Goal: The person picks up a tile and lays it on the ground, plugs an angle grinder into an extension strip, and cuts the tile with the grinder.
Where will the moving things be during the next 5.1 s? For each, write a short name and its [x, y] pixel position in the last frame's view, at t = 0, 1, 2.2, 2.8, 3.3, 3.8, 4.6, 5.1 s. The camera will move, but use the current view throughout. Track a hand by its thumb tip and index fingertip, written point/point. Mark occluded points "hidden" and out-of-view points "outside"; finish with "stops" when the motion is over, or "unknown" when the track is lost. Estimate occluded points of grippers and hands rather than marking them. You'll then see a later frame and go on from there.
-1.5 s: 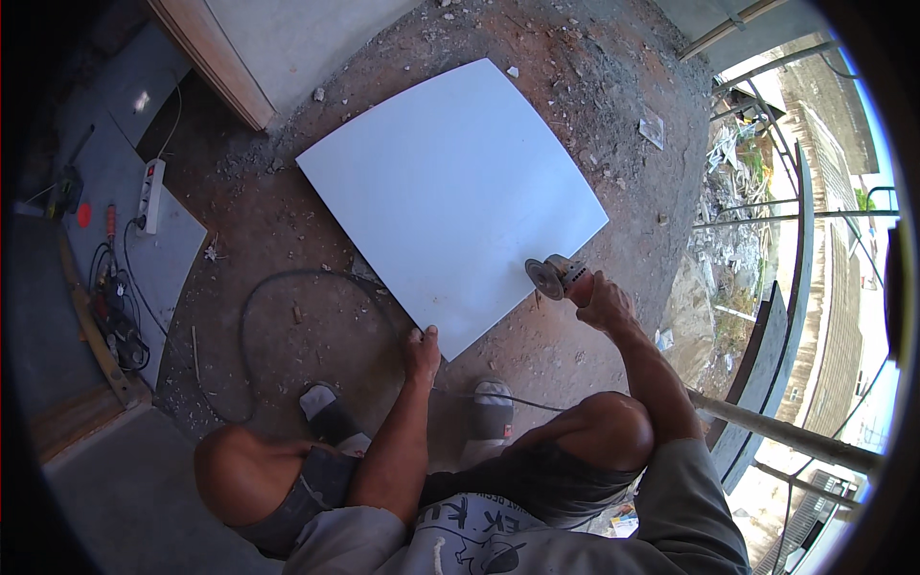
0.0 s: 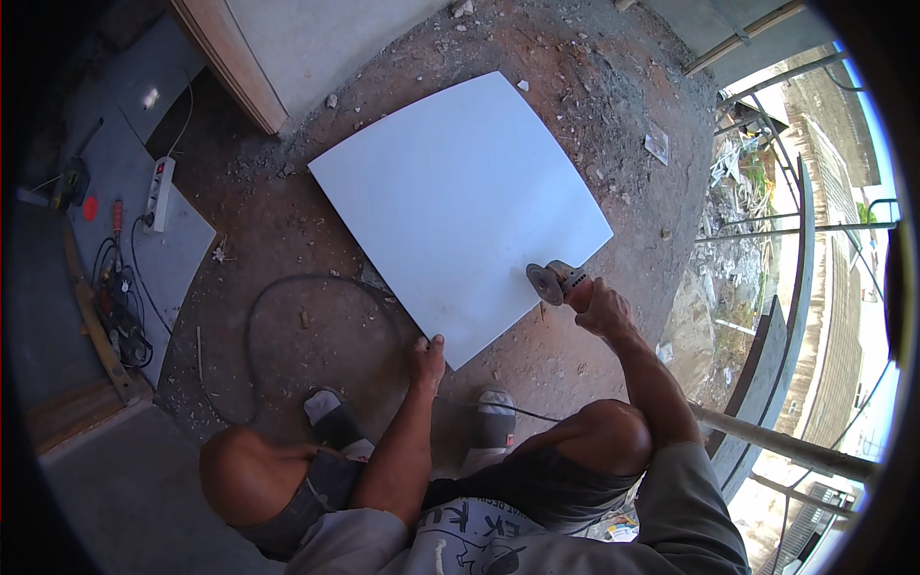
red and black angle grinder: [576, 289] [574, 285] [570, 283] [569, 281] [567, 275] [567, 275] [564, 270] [562, 268]
right hand: [583, 318]/[597, 290] [582, 315]/[594, 287] [578, 311]/[592, 283] [575, 311]/[590, 281] [573, 305]/[589, 276] [573, 305]/[587, 277] [571, 299]/[586, 271] [571, 295]/[584, 269]

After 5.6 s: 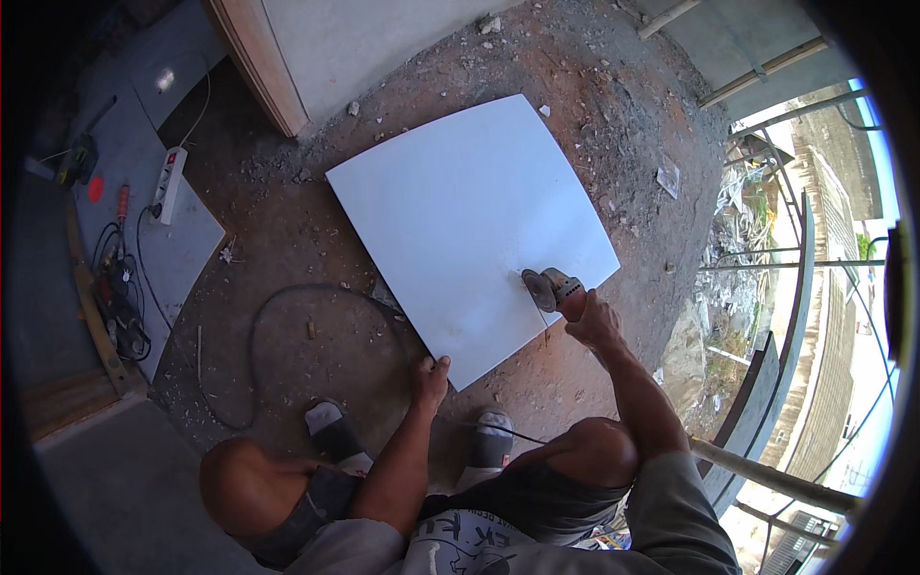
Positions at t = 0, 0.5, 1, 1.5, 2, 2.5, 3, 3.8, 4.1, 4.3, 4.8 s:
red and black angle grinder: [569, 298] [569, 299] [569, 300] [570, 303] [577, 314] [579, 318] [580, 320] [581, 321] [580, 321] [582, 326] [596, 333]
right hand: [574, 325]/[589, 300] [574, 326]/[589, 300] [574, 326]/[588, 300] [574, 332]/[591, 303] [579, 341]/[596, 314] [582, 347]/[599, 320] [583, 348]/[599, 321] [586, 349]/[600, 322] [584, 348]/[599, 321] [585, 352]/[601, 325] [589, 358]/[610, 335]

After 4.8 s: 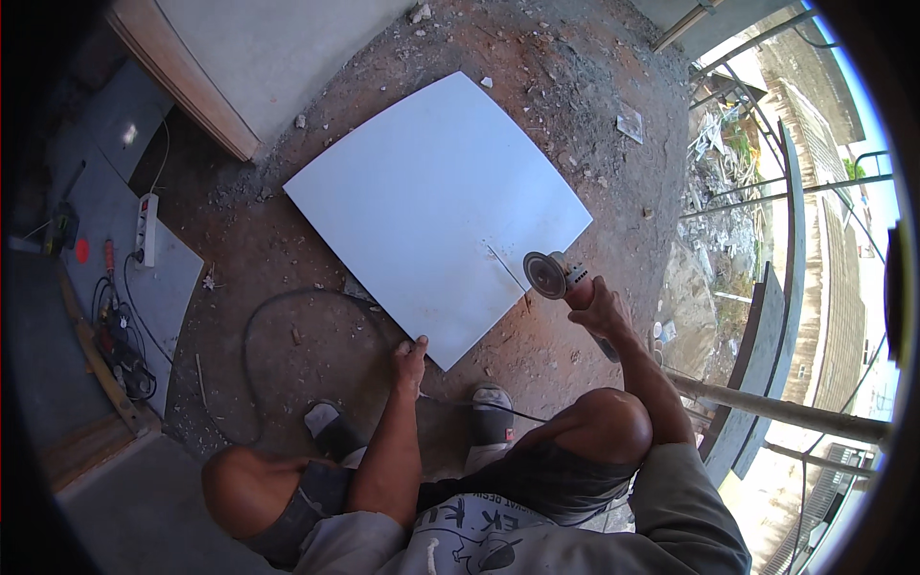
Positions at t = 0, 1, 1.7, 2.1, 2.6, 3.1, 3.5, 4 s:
red and black angle grinder: [578, 290] [659, 335] [681, 385] [594, 356] [569, 381] [562, 387] [513, 399] [500, 403]
left hand: [423, 335]/[426, 344] [474, 330]/[474, 337] [502, 343]/[502, 359] [551, 421]/[517, 393] [510, 447]/[513, 402] [460, 321]/[444, 298] [366, 236]/[346, 194] [368, 252]/[339, 213]
right hand: [575, 316]/[593, 290] [645, 342]/[661, 335] [666, 386]/[682, 378] [587, 350]/[587, 356] [566, 377]/[544, 376] [541, 388]/[544, 389] [495, 404]/[511, 405] [481, 409]/[509, 415]

